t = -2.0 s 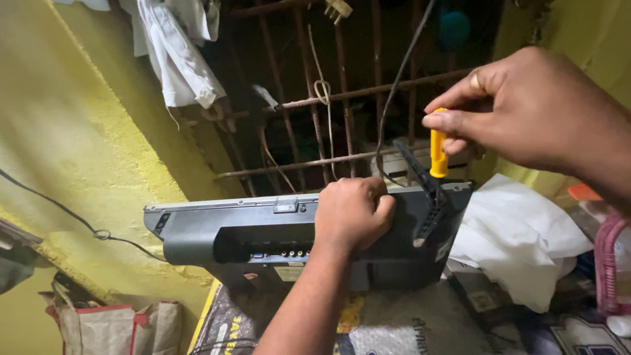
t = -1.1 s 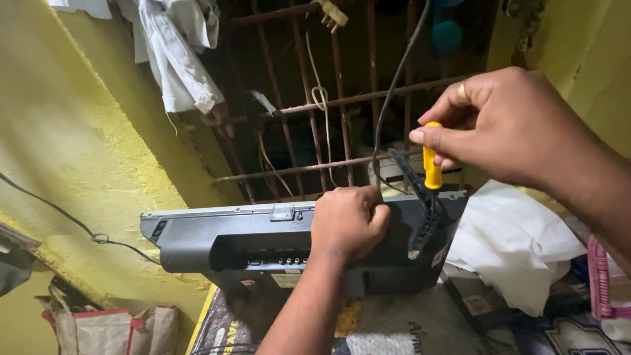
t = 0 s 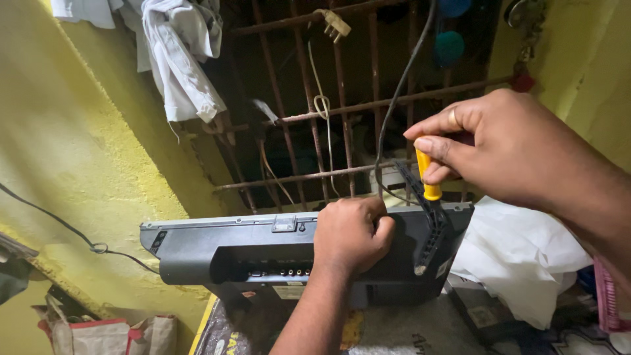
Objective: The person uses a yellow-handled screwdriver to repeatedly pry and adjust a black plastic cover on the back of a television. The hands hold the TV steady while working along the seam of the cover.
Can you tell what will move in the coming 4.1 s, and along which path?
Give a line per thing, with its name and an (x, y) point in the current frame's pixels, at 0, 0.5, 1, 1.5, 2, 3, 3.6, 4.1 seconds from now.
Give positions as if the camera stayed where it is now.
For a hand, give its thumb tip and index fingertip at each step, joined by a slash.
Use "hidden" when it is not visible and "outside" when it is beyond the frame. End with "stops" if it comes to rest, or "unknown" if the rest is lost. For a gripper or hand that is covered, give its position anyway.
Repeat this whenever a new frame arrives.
yellow-handled screwdriver: (430, 184) (427, 189) (431, 181) (444, 182) (439, 184) (430, 183) (433, 184) (437, 175)
right hand: (423, 145)/(411, 136) (397, 146)/(413, 150) (419, 135)/(410, 133) (422, 135)/(444, 139) (433, 136)/(421, 137) (416, 139)/(408, 141) (422, 139)/(423, 137) (425, 132)/(431, 130)

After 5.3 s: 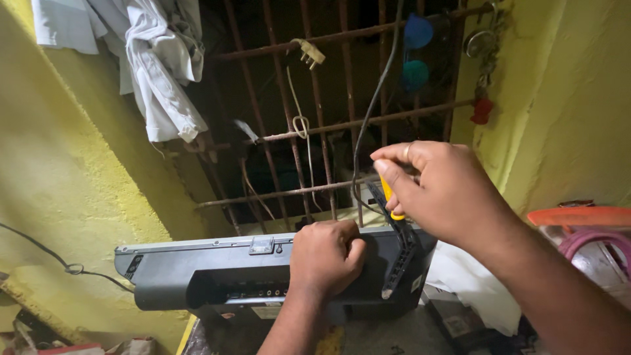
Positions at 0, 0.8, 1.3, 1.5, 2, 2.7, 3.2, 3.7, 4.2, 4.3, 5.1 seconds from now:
yellow-handled screwdriver: (394, 205) (402, 203) (404, 207) (406, 202) (405, 202) (407, 204) (407, 205) (406, 201) stops
right hand: (380, 169)/(376, 159) (395, 162)/(383, 163) (384, 174)/(390, 168) (404, 163)/(394, 159) (384, 164)/(394, 149) (389, 168)/(395, 162) (394, 166)/(408, 166) (405, 159)/(399, 151) (386, 168)/(390, 166) (391, 164)/(389, 159) (401, 163)/(391, 158)

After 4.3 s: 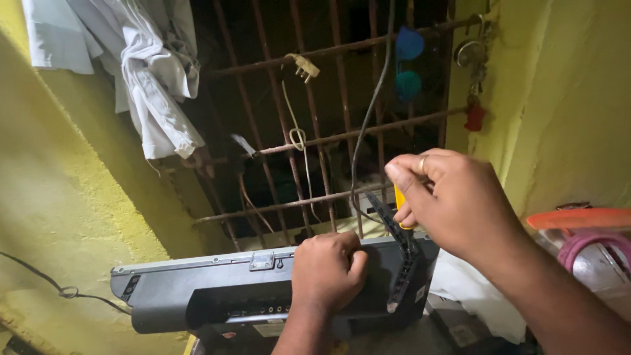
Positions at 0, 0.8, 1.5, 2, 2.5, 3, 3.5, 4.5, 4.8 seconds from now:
right hand: (392, 173)/(389, 169) (402, 172)/(392, 167) (402, 168)/(399, 167) (391, 177)/(406, 166) (391, 175)/(397, 169) (400, 177)/(392, 169) (389, 174)/(410, 169) (398, 172)/(396, 163) (402, 174)/(398, 165)

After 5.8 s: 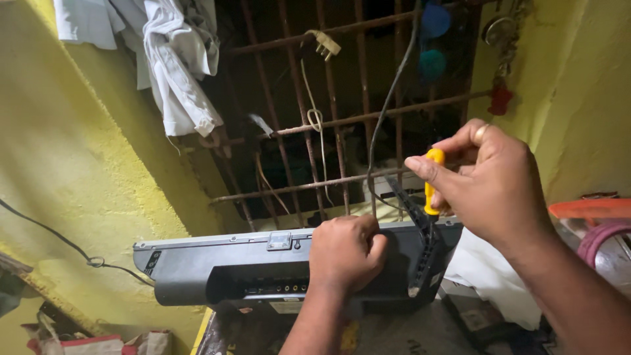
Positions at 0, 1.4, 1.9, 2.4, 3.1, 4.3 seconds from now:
right hand: (416, 160)/(436, 156) (421, 166)/(442, 157) (427, 160)/(415, 149) (410, 170)/(417, 151) (406, 168)/(416, 149) (409, 164)/(433, 154)

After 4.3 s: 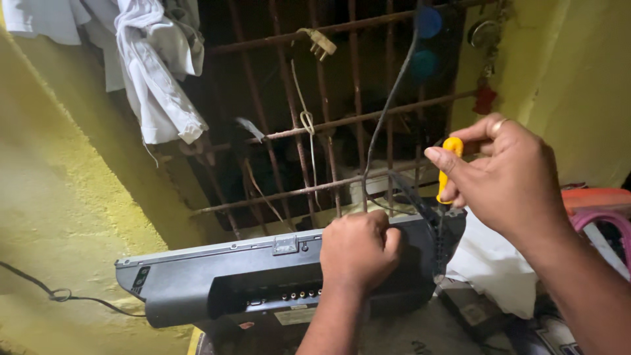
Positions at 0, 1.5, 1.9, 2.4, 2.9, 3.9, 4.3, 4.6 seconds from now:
right hand: (434, 154)/(454, 143) (460, 152)/(446, 142) (436, 156)/(451, 139) (448, 158)/(446, 150) (450, 149)/(441, 137) (446, 159)/(451, 149) (439, 158)/(445, 150) (446, 156)/(429, 140)

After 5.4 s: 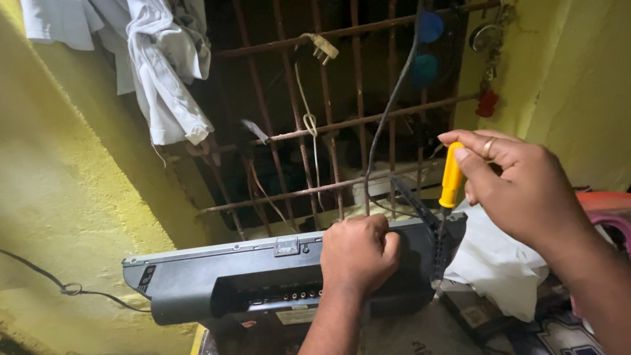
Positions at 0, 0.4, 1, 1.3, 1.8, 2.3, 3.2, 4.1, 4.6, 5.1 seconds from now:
right hand: (458, 152)/(444, 139) (437, 158)/(451, 144) (434, 155)/(450, 142) (452, 152)/(448, 143) (440, 156)/(456, 150) (460, 152)/(443, 146) (453, 160)/(441, 150) (449, 161)/(449, 152) (459, 150)/(439, 143) (448, 162)/(450, 148)

